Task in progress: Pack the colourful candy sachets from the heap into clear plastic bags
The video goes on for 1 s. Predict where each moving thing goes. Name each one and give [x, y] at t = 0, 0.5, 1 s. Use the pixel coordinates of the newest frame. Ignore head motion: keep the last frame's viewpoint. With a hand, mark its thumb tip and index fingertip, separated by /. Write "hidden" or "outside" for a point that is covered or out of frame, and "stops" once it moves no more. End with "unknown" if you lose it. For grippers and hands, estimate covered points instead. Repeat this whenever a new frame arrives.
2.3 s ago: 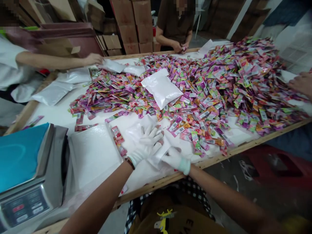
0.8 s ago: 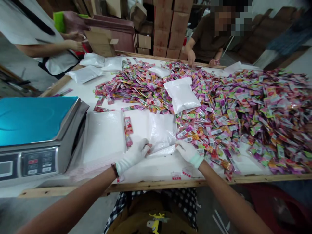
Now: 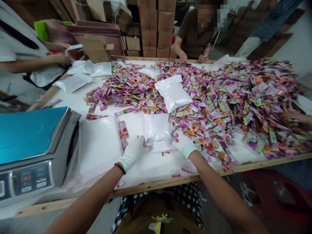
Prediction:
filled white plastic bag: [158, 131] [136, 108] [100, 71]
right hand: [173, 142]/[176, 135] [179, 138]/[177, 132] [185, 138]/[190, 125]

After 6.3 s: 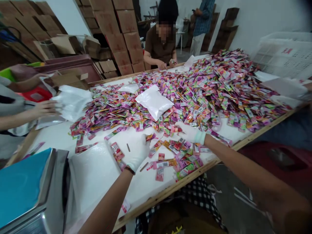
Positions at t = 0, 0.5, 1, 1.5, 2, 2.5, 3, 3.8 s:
handful of colourful candy sachets: [149, 138] [158, 145] [157, 147] [156, 149] [152, 154] [169, 161] [160, 164] [170, 142]
left hand: [151, 141]/[148, 141] [157, 149]/[155, 145] unknown
right hand: [178, 135]/[172, 129] [182, 140]/[175, 136] [183, 148]/[180, 145] [181, 143]/[181, 144] [188, 154]/[184, 153] [183, 141]/[181, 138] [184, 140]/[185, 138] [190, 140]/[191, 136]

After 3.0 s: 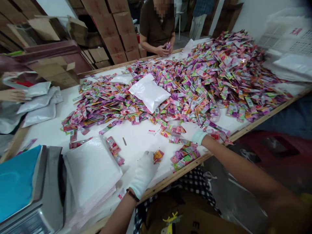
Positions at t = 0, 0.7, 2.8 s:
handful of colourful candy sachets: [157, 157] [166, 135] [166, 136]
left hand: [156, 161]/[154, 158] [167, 139]/[164, 135] [165, 141]/[165, 136]
right hand: [181, 132]/[182, 130] [187, 132]/[188, 128] [188, 157]/[183, 153]

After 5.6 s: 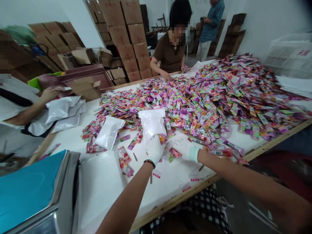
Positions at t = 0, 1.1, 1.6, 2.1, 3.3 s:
white plastic bag: [100, 185] [100, 185] [101, 187] [139, 172] [137, 156]
handful of colourful candy sachets: [166, 144] hidden [177, 169] [175, 166] hidden
left hand: [164, 143]/[160, 140] [144, 169]/[148, 166] [104, 202]/[105, 197] [160, 165]/[164, 164] [162, 166]/[163, 165]

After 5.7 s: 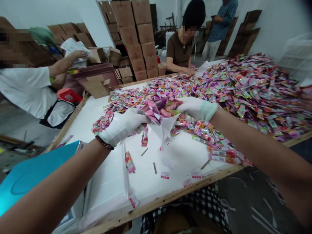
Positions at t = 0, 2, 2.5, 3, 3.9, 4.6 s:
white plastic bag: [163, 129] [163, 145] [152, 150] [144, 154] [145, 152] [151, 157]
right hand: [176, 115]/[171, 111] [172, 152]/[172, 144] unknown

